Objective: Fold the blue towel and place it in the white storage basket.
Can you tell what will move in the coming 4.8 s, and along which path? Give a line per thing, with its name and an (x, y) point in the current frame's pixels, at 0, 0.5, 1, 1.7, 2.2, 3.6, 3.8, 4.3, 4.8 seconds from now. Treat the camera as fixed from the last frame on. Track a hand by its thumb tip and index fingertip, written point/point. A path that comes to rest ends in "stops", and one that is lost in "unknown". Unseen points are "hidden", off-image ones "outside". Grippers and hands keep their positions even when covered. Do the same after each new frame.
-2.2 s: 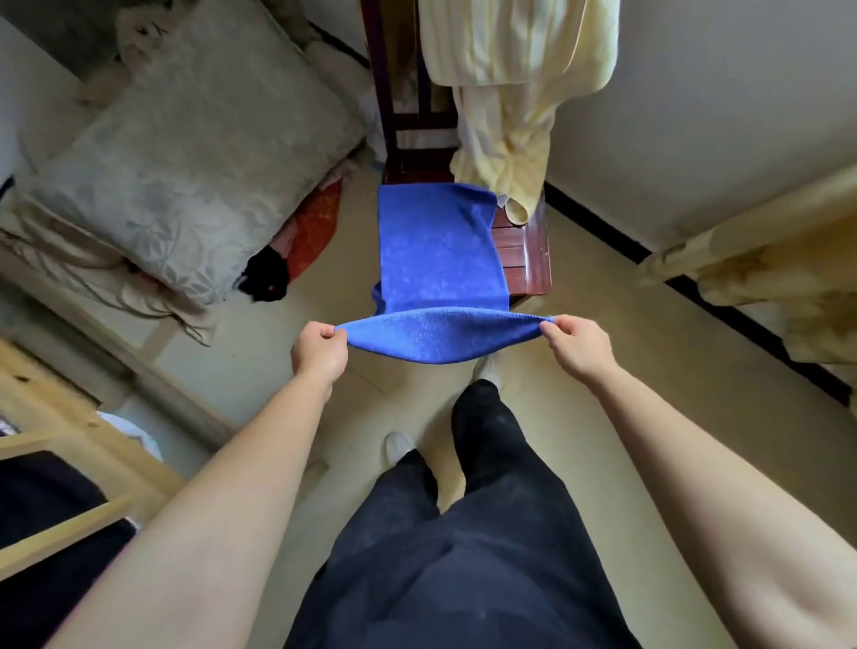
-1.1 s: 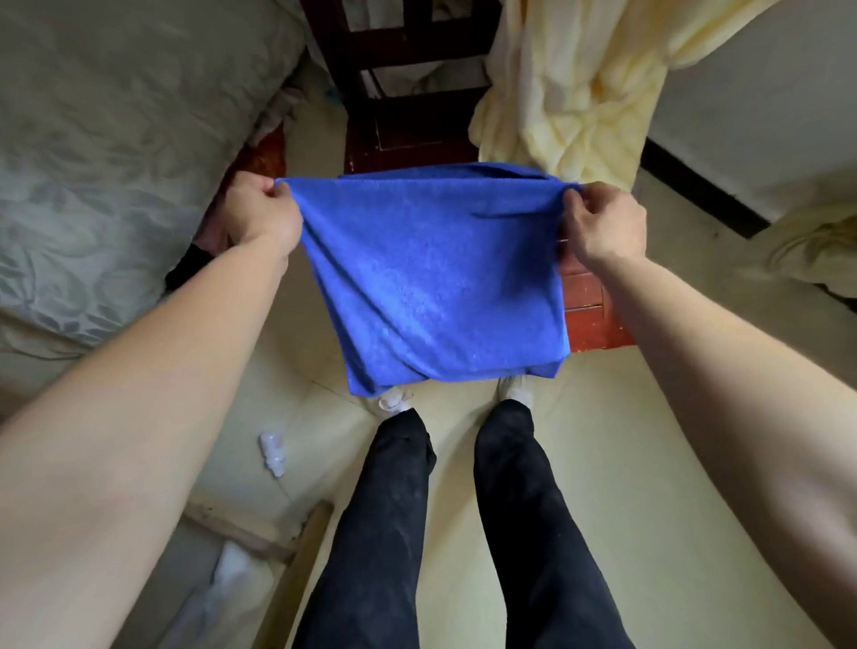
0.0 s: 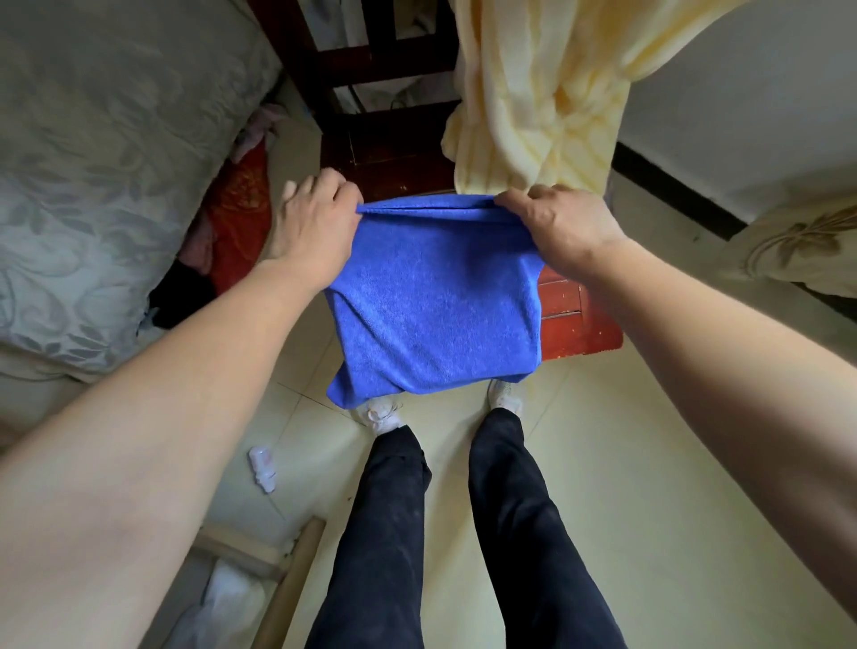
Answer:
blue towel: (438, 294) (504, 302) (544, 331) (770, 173) (506, 349) (480, 288) (476, 290) (487, 293) (500, 292)
left hand: (347, 212)/(346, 203) (448, 215)/(402, 193) (467, 226)/(405, 209) (110, 133)/(197, 38) (354, 457)/(368, 445) (412, 280)/(389, 238) (445, 340)/(433, 262) (467, 350)/(443, 266) (491, 352)/(483, 256)
right hand: (544, 218)/(508, 191) (681, 239)/(651, 217) (762, 254)/(712, 232) outside (656, 419)/(645, 404) (571, 233)/(593, 228) (550, 259)/(577, 280) (602, 269)/(606, 301) (579, 311)/(590, 319)

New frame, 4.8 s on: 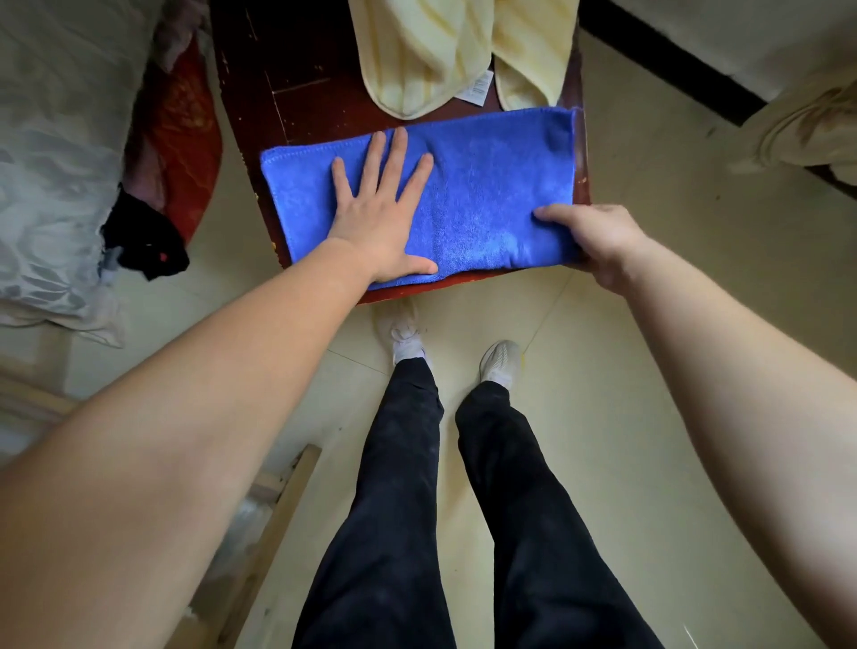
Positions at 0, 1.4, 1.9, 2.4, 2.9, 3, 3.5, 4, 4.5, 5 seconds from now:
blue towel: (442, 195) (365, 224) (360, 219) (363, 220) (363, 222) (361, 223) (373, 260) (345, 599) hidden outside
left hand: (437, 267)/(421, 152) (323, 232)/(314, 254) (334, 253)/(310, 253) (332, 252)/(307, 251) (335, 251)/(312, 249) (334, 254)/(313, 253) (337, 293)/(340, 275) outside/(284, 545) unknown
right hand: (534, 212)/(549, 221) (451, 260)/(467, 221) (451, 283)/(454, 269) (500, 289)/(490, 285) (403, 277)/(415, 204) (398, 280)/(411, 206) (430, 275)/(440, 226) (452, 616)/(423, 565) unknown

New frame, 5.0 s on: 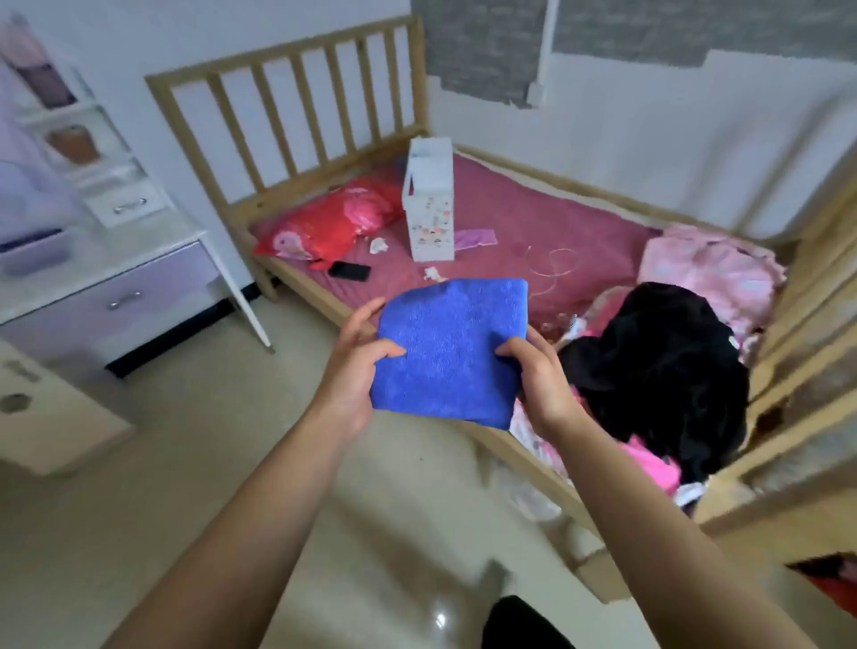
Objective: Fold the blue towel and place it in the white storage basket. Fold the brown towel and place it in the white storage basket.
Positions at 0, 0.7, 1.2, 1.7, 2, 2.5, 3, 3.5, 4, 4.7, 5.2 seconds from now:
blue towel: (450, 351) (64, 192) outside outside outside outside outside outside outside hidden hidden
left hand: (404, 355)/(395, 301) (57, 229)/(23, 210) outside outside outside outside outside outside outside outside/(12, 196) outside
right hand: (498, 352)/(505, 353) (120, 201)/(112, 187) outside (15, 189)/outside (9, 197)/outside (35, 245)/(33, 243) (27, 256)/(26, 242) outside/(1, 193) outside/(19, 162) outside/(10, 263) outside

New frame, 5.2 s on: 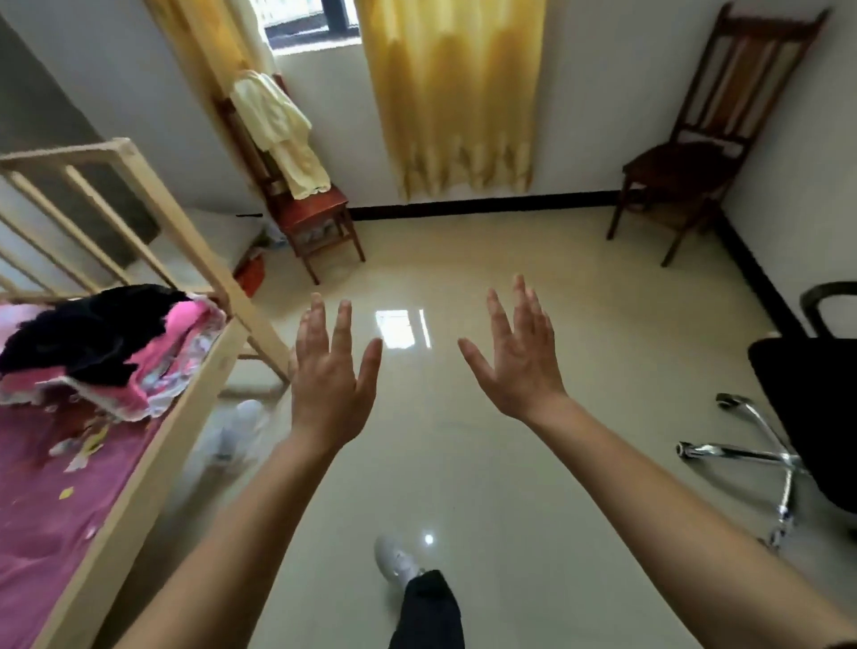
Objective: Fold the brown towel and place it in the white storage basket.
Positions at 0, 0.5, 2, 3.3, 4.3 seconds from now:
brown towel: (694, 158) (694, 158) (694, 158) (712, 152) (716, 146)
left hand: (375, 342)/(346, 302) (559, 162)/(546, 141) (723, 41)/(722, 30) (674, 159)/(672, 165) (681, 152)/(684, 148)
right hand: (467, 340)/(495, 291) (599, 187)/(630, 160) (765, 61)/(791, 51) (698, 162)/(701, 171) (712, 156)/(709, 163)

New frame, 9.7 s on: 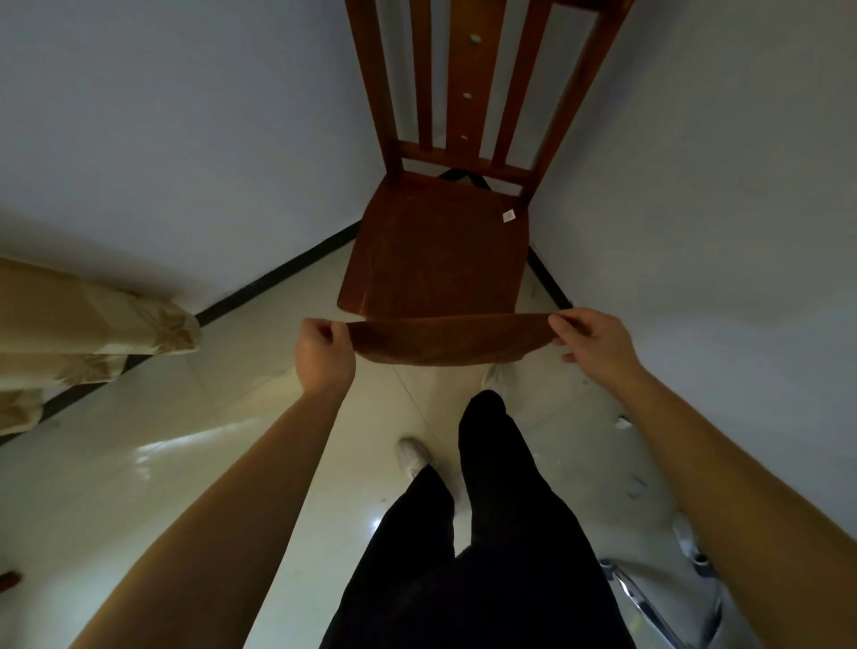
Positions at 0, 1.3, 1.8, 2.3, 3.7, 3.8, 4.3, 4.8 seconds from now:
brown towel: (442, 288) (441, 265) (441, 269) (439, 269) (416, 260) (413, 247) (407, 237) (417, 248)
left hand: (333, 322)/(335, 325) (387, 247)/(369, 219) (398, 346)/(395, 354) (388, 319)/(395, 329) (288, 219)/(294, 216) (283, 216)/(292, 211) (271, 192)/(269, 187) (284, 215)/(282, 195)
right hand: (553, 318)/(552, 316) (485, 242)/(499, 215) (498, 339)/(502, 344) (507, 312)/(507, 315) (553, 206)/(572, 188) (552, 205)/(553, 188) (548, 182)/(550, 161) (554, 194)/(559, 176)

